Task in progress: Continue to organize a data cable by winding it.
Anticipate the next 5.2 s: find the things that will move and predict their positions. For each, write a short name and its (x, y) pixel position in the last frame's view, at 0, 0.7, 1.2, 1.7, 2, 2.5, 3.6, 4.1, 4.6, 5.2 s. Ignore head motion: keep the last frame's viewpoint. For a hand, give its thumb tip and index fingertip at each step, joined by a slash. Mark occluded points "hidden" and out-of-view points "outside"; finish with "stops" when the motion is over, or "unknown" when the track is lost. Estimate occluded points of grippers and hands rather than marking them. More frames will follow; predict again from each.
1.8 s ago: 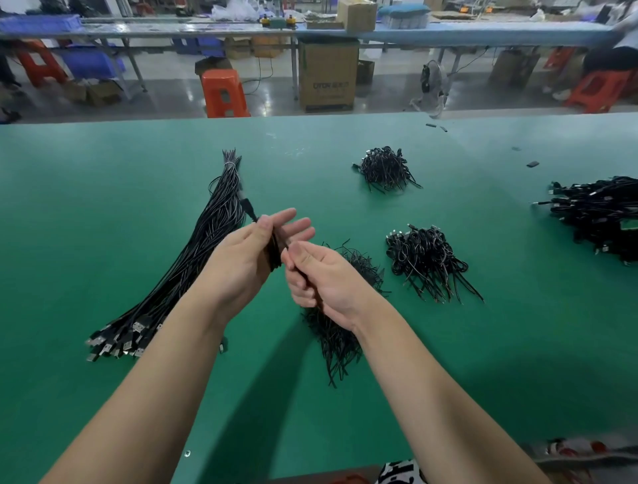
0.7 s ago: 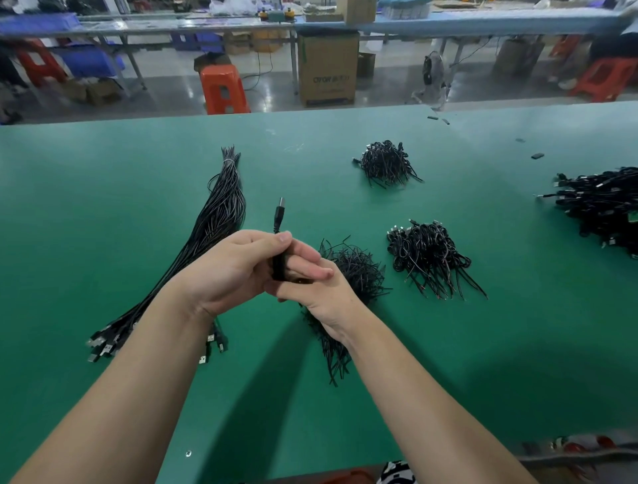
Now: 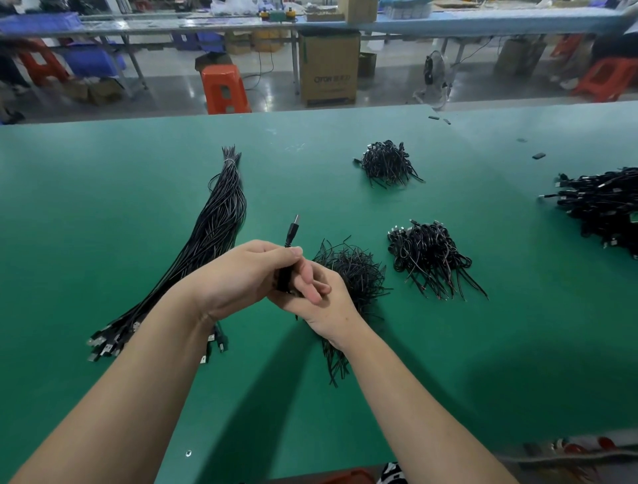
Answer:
black USB cable: (284, 275) (290, 266) (294, 269) (294, 242) (326, 241) (329, 249) (290, 277) (286, 277) (295, 274) (277, 296)
black twist tie: hidden hidden hidden hidden hidden hidden (295, 261) (301, 278) (296, 285) (289, 282)
left hand: (308, 251)/(313, 282) (287, 239)/(276, 259) (291, 251)/(284, 258) (306, 244)/(300, 254) (288, 276)/(285, 292) (298, 299)/(298, 306) (286, 276)/(290, 286) (283, 285)/(287, 283) (278, 289)/(279, 291) (277, 284)/(280, 288)
right hand: (276, 302)/(290, 291) (295, 271)/(296, 273) (278, 275)/(277, 269) (306, 256)/(298, 270) (327, 245)/(321, 257) (331, 255)/(327, 268) (296, 284)/(298, 297) (292, 284)/(277, 277) (300, 274)/(295, 294) (282, 297)/(297, 311)

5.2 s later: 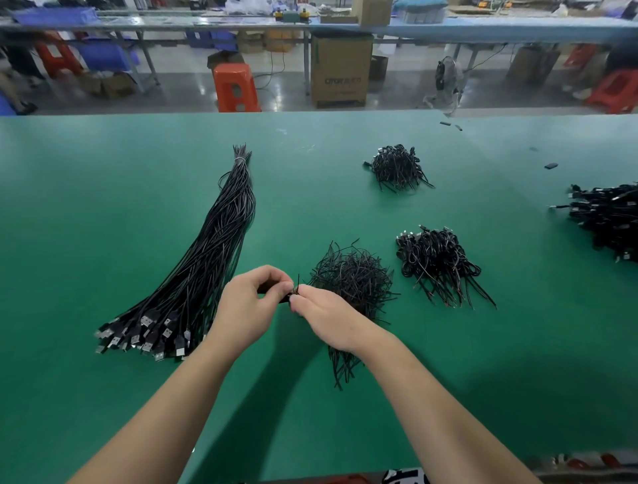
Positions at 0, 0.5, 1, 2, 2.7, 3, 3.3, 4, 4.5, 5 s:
black USB cable: (286, 296) (283, 306) (287, 302) (300, 285) (304, 292) (298, 273) (301, 283) (296, 272) (305, 273) (307, 291)
black twist tie: (298, 283) (290, 298) (287, 297) (296, 282) (299, 287) (284, 271) (294, 281) (290, 272) stops
left hand: (286, 285)/(290, 289) (289, 291)/(286, 296) (287, 296)/(286, 304) (290, 281)/(286, 279) (293, 284)/(290, 286) (283, 276)/(283, 285) (289, 279)/(288, 282) (286, 274)/(287, 281) (283, 271)/(285, 279) (286, 285)/(290, 288)
right hand: (290, 298)/(305, 313) (289, 303)/(303, 314) (288, 303)/(303, 309) (296, 278)/(291, 289) (296, 282)/(292, 293) (302, 286)/(293, 268) (301, 274)/(300, 288) (293, 271)/(295, 267) (300, 273)/(293, 259) (299, 274)/(296, 278)

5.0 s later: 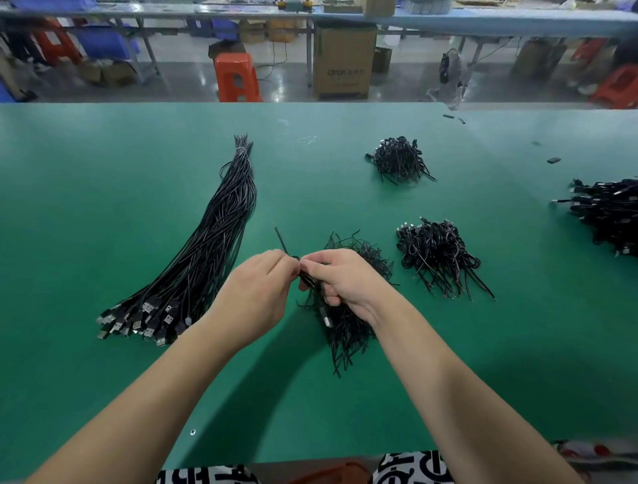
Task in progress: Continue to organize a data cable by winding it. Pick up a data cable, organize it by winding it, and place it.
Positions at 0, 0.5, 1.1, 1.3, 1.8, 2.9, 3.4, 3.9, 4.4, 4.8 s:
black USB cable: (308, 278) (296, 262) (298, 268) (302, 270) (349, 243) hidden hidden hidden hidden hidden
black twist tie: (293, 259) (293, 262) (298, 269) (302, 272) hidden hidden hidden hidden hidden hidden
left hand: (287, 272)/(291, 275) (285, 263)/(285, 269) (292, 261)/(283, 259) (297, 266)/(273, 239) (267, 289)/(258, 273) (258, 301)/(254, 294) (259, 302)/(254, 294) (242, 290)/(254, 274) (217, 305)/(236, 300) (228, 299)/(231, 299)
right hand: (300, 262)/(297, 266) (297, 258)/(296, 271) (299, 266)/(289, 281) (300, 271)/(291, 282) (347, 245)/(355, 257) (405, 221)/(426, 232) (274, 267)/(274, 271) (268, 311)/(269, 295) (271, 308)/(268, 299) (276, 311)/(267, 298)

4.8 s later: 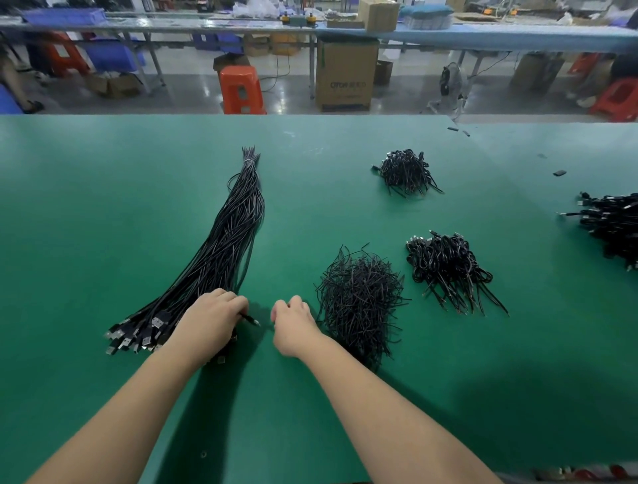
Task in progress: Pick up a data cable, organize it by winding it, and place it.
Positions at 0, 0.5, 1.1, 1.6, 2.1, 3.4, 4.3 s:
black USB cable: (244, 315) (250, 306) (258, 300) (256, 281) (269, 266) (380, 272) (300, 382)
left hand: (238, 313)/(241, 314) (254, 314)/(248, 315) (250, 298)/(255, 282) (243, 291)/(228, 266) (242, 285)/(228, 256) (273, 329)/(286, 336) (276, 209)/(318, 216)
right hand: (286, 326)/(277, 313) (284, 330)/(279, 315) (268, 304)/(262, 314) (257, 287)/(246, 296) (257, 259)/(261, 302) (369, 162)/(339, 181) (282, 240)/(289, 273)

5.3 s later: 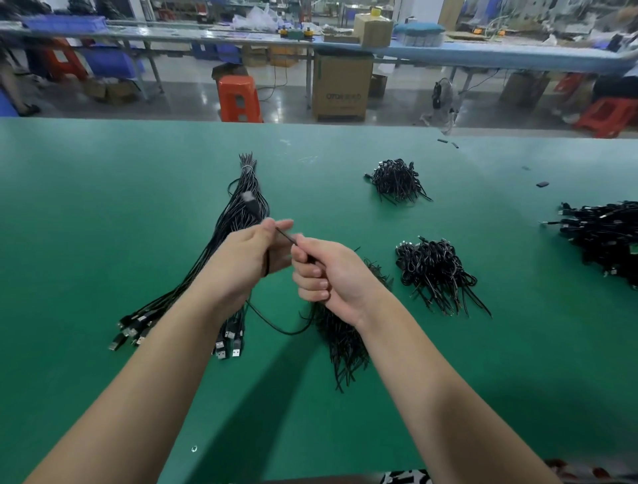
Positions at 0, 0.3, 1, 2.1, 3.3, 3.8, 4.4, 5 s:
black USB cable: (285, 237) (271, 249) (289, 256) (289, 271) (293, 285) (293, 283) (309, 280) (308, 265)
left hand: (270, 222)/(293, 228) (236, 194)/(259, 189) (283, 256)/(291, 264) (283, 264)/(291, 285) (306, 257)/(310, 280) (305, 254)/(312, 284) (313, 265)/(307, 278) (317, 258)/(311, 272)
right hand: (295, 239)/(302, 261) (289, 260)/(296, 279) (300, 257)/(302, 273) (298, 273)/(297, 288) (287, 308)/(310, 295) (287, 302)/(301, 293) (313, 286)/(306, 282) (313, 275)/(309, 292)

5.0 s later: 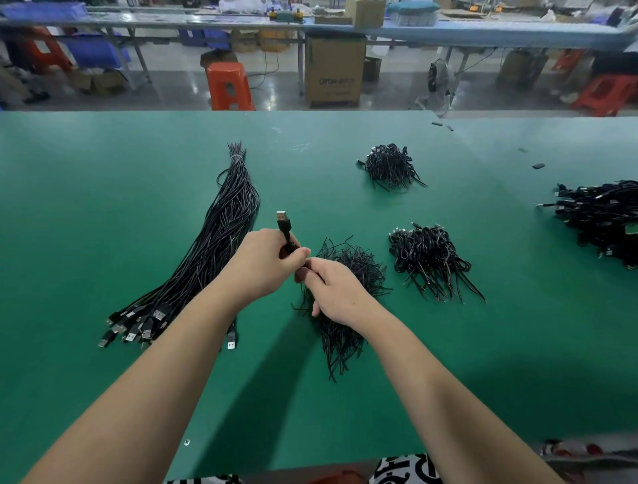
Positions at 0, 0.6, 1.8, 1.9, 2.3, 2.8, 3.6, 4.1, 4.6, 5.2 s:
black USB cable: (295, 255) (332, 245) (330, 253) (326, 252) (309, 268) (304, 271) (296, 283) (289, 288) (284, 294) (294, 296)
black twist tie: hidden hidden (292, 293) (291, 294) (298, 270) (303, 280) (300, 271) (295, 280) (293, 287) hidden
left hand: (305, 248)/(298, 263) (306, 309)/(293, 305) (275, 295)/(282, 296) (276, 295)/(282, 298) (288, 271)/(295, 274) (299, 282)/(303, 286) (289, 264)/(294, 268) (289, 272)/(293, 278) (295, 271)/(289, 286) (284, 285)/(285, 295)
right hand: (302, 266)/(297, 283) (335, 249)/(329, 268) (333, 256)/(334, 278) (330, 257)/(333, 279) (313, 271)/(315, 291) (311, 273)/(313, 290) (298, 277)/(305, 297) (291, 289)/(303, 298) (292, 293)/(307, 304) (300, 303)/(311, 310)

